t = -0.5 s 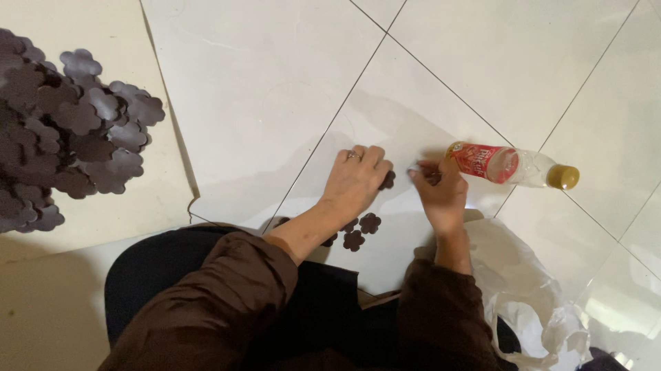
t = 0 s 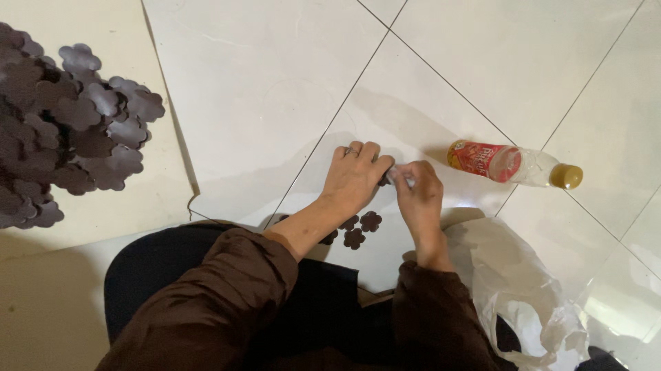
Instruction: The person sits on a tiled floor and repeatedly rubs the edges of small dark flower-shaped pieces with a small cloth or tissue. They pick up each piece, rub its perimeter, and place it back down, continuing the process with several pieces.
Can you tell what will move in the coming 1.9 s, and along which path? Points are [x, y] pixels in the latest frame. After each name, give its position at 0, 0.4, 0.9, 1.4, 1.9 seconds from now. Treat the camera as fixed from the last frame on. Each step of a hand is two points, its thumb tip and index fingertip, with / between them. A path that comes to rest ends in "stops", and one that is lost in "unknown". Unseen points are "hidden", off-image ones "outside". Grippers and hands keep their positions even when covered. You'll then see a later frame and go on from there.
small pale blue rubbing tool: [402, 175] [399, 175] [404, 172] [414, 169] [397, 178]
left hand: [380, 169]/[390, 162] [379, 169]/[387, 163] [377, 171]/[380, 170] stops
right hand: [393, 172]/[398, 172] [391, 177]/[397, 167] [393, 172]/[399, 164] [412, 169]/[419, 168] [387, 172]/[391, 171]

